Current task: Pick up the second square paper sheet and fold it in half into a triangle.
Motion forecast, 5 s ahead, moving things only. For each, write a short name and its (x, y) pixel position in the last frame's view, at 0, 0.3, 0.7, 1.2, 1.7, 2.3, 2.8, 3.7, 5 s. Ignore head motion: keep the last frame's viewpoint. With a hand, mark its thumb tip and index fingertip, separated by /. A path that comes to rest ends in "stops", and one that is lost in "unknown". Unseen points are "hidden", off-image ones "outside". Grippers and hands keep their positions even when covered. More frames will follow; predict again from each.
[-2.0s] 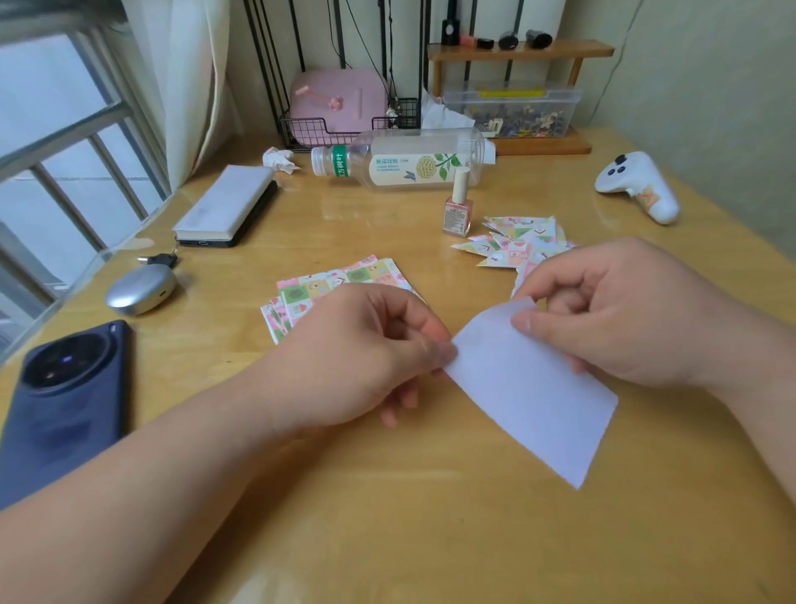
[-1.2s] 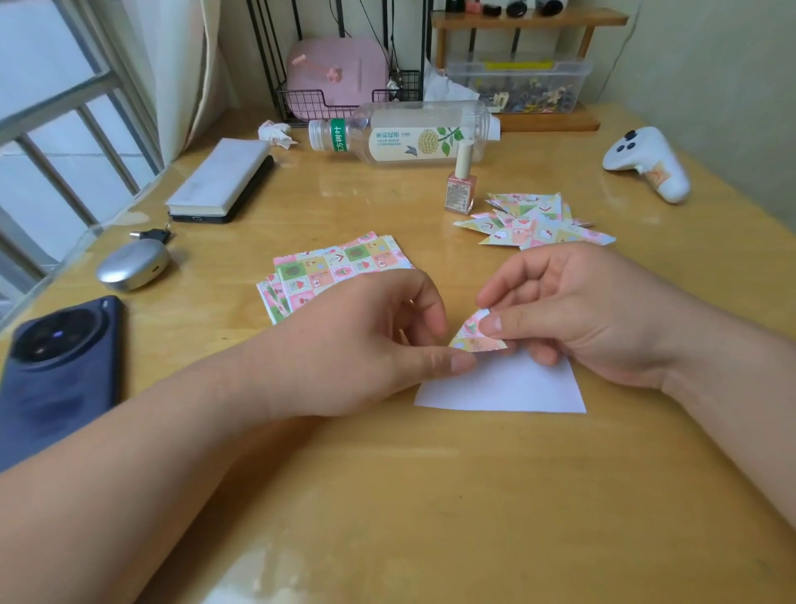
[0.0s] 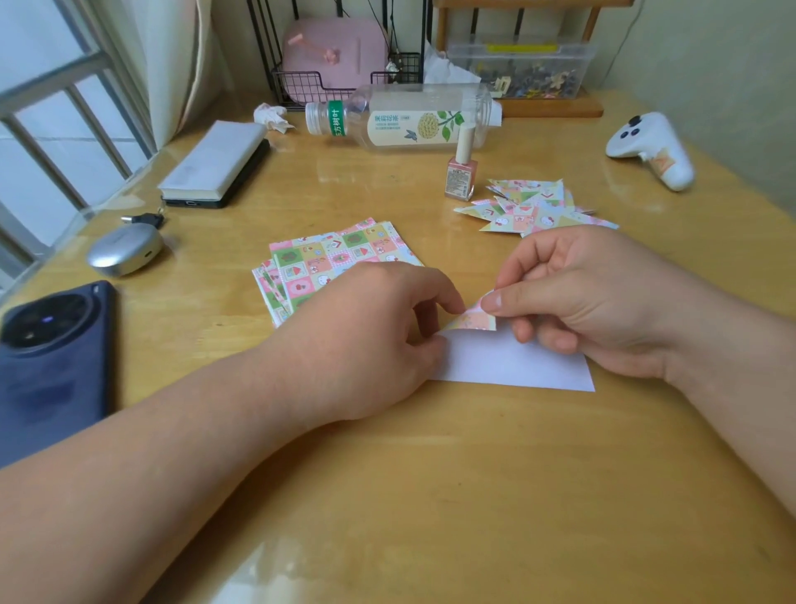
patterned origami sheet with white back: (507, 349) (507, 351) (513, 343) (519, 345) (519, 348) (518, 348) (519, 348) (525, 349) (529, 347)
left hand: (438, 337)/(463, 314) (438, 338)/(460, 321) (452, 341)/(456, 342) (476, 359)/(469, 347) (476, 364)/(469, 351) (478, 371)/(468, 355) stops
right hand: (484, 309)/(500, 289) (473, 311)/(501, 331) (503, 331)/(538, 342) (524, 352)/(558, 360) (522, 354)/(565, 359) (529, 359)/(569, 362) (529, 362)/(568, 365) (532, 361)/(572, 363) (532, 369)/(569, 360)

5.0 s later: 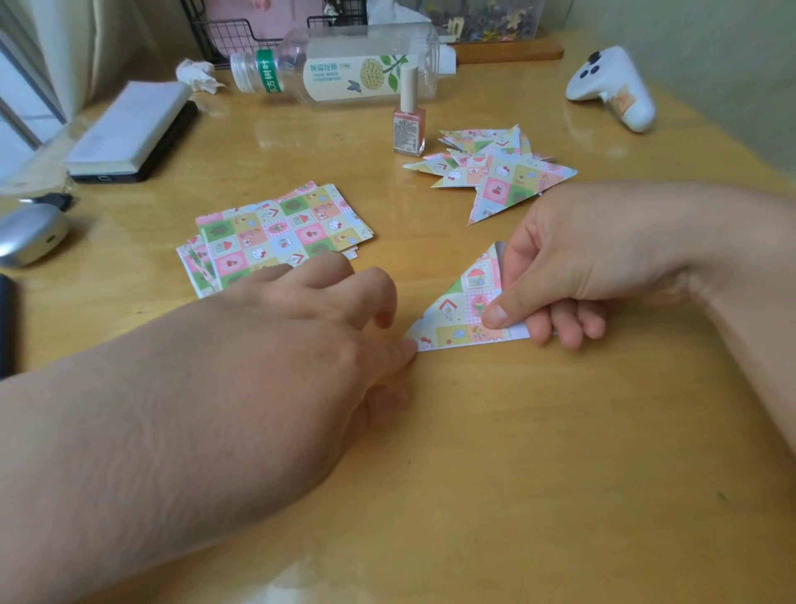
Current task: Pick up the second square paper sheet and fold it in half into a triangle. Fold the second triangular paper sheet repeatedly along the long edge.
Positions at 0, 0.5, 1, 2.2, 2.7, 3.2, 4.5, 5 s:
patterned origami sheet with white back: (483, 308) (480, 307) (477, 308) (470, 287) (471, 307) (450, 275) (449, 287) (451, 288)
right hand: (487, 331)/(524, 318) (486, 331)/(524, 319) (486, 331)/(526, 316) (443, 268)/(497, 192) (425, 276)/(428, 266) (424, 226)/(420, 199) (429, 257)/(425, 231) (428, 265)/(423, 233)

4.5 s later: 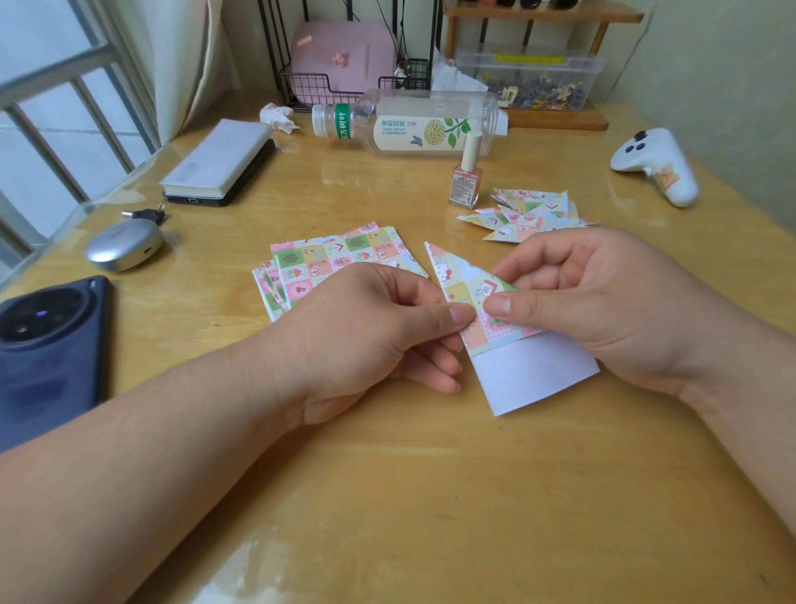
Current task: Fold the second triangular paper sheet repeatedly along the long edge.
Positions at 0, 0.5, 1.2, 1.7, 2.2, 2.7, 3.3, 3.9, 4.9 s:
patterned origami sheet with white back: (507, 339) (508, 339) (509, 343) (520, 354) (490, 253) (494, 322) (485, 324) stops
left hand: (476, 319)/(460, 344) (468, 320)/(461, 345) (468, 323)/(455, 345) (442, 269)/(450, 294) (410, 249)/(413, 254) (423, 329)/(417, 339) (430, 333)/(420, 333) (434, 332)/(421, 333) (431, 338)/(409, 339)
right hand: (495, 311)/(487, 285) (493, 318)/(483, 286) (489, 327)/(481, 314) (478, 358)/(509, 349) (500, 238)/(519, 289) (478, 334)/(526, 363) (484, 333)/(528, 354) (486, 331)/(527, 347) (486, 332)/(522, 343)

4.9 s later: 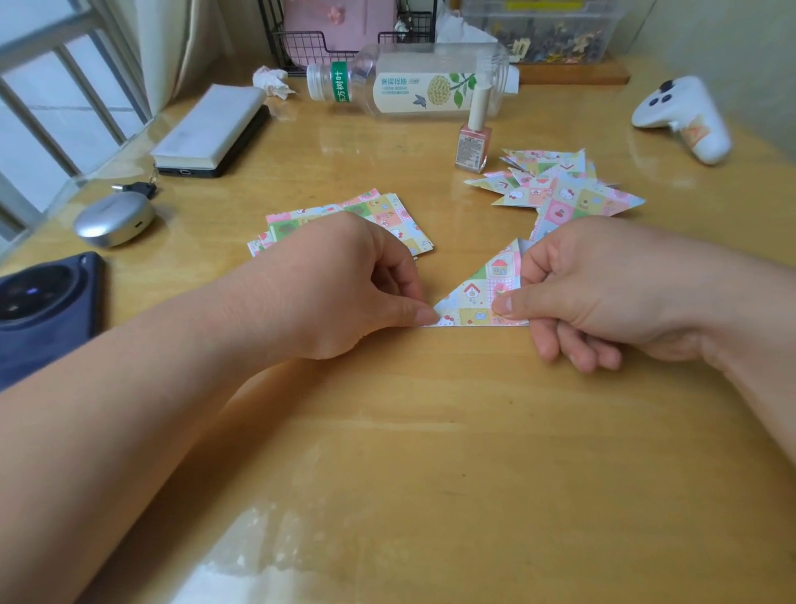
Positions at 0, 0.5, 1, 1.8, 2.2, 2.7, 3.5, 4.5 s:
patterned origami sheet with white back: (495, 294) (497, 294) (501, 291) (506, 289) (508, 288) (512, 287) (529, 282) (520, 261)
left hand: (437, 310)/(412, 312) (410, 342)/(431, 318) (426, 382)/(434, 356) (435, 391)/(439, 355) (459, 409)/(425, 374) (456, 415)/(427, 352) (527, 292)/(524, 253) (480, 258)/(471, 284)
right hand: (495, 303)/(534, 314) (492, 304)/(530, 307) (493, 305)/(527, 304) (495, 308)/(567, 311) (496, 312)/(562, 313) (497, 310)/(567, 312) (500, 308)/(560, 309) (497, 267)/(559, 276)

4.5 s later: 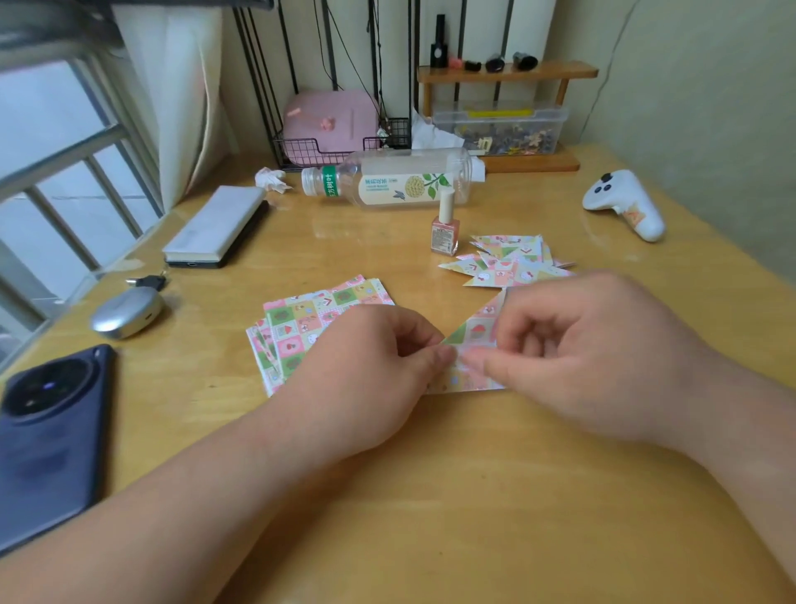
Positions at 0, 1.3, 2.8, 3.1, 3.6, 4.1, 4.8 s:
patterned origami sheet with white back: (479, 349) (493, 367) (511, 423) (477, 352) (485, 418) (498, 461) (508, 467)
left hand: (448, 344)/(441, 367) (438, 334)/(450, 356) (466, 395)/(472, 353) (445, 358)/(436, 342) (433, 388)/(428, 407) (436, 431)/(417, 458) (464, 440)/(428, 440)
right hand: (458, 357)/(510, 364) (562, 310)/(570, 316) (485, 374)/(492, 370) (507, 326)/(516, 330) (469, 350)/(475, 351) (446, 377)/(457, 396) (449, 405)/(453, 391)

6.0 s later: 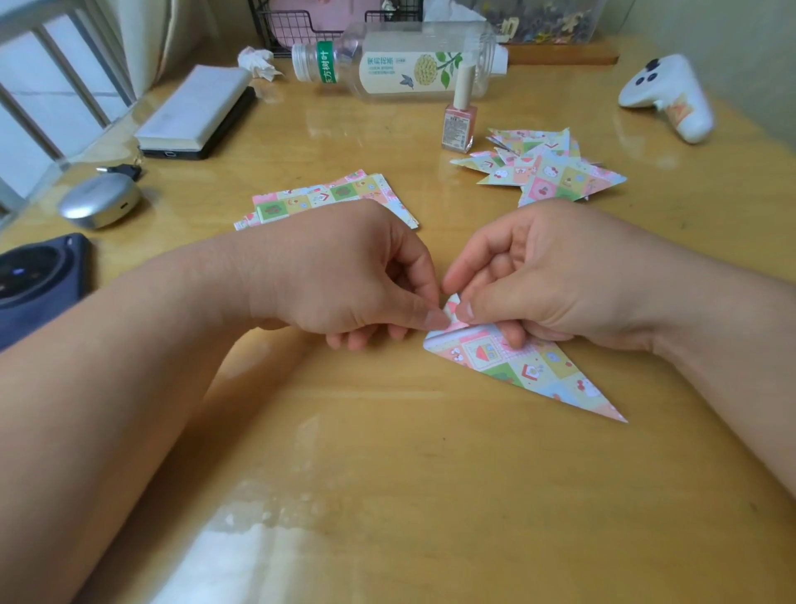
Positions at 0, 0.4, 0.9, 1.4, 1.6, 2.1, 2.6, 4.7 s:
left hand: (448, 322)/(426, 323) (456, 327)/(426, 324) (456, 332)/(406, 325) (454, 332)/(402, 324) (454, 334)/(402, 326) (459, 335)/(405, 326) (457, 335)/(399, 324) (387, 383)/(412, 333)
right hand: (456, 316)/(449, 296) (452, 310)/(451, 292) (455, 310)/(447, 297) (457, 309)/(448, 294) (460, 310)/(447, 291) (468, 313)/(446, 280) (465, 312)/(443, 273) (464, 310)/(438, 270)

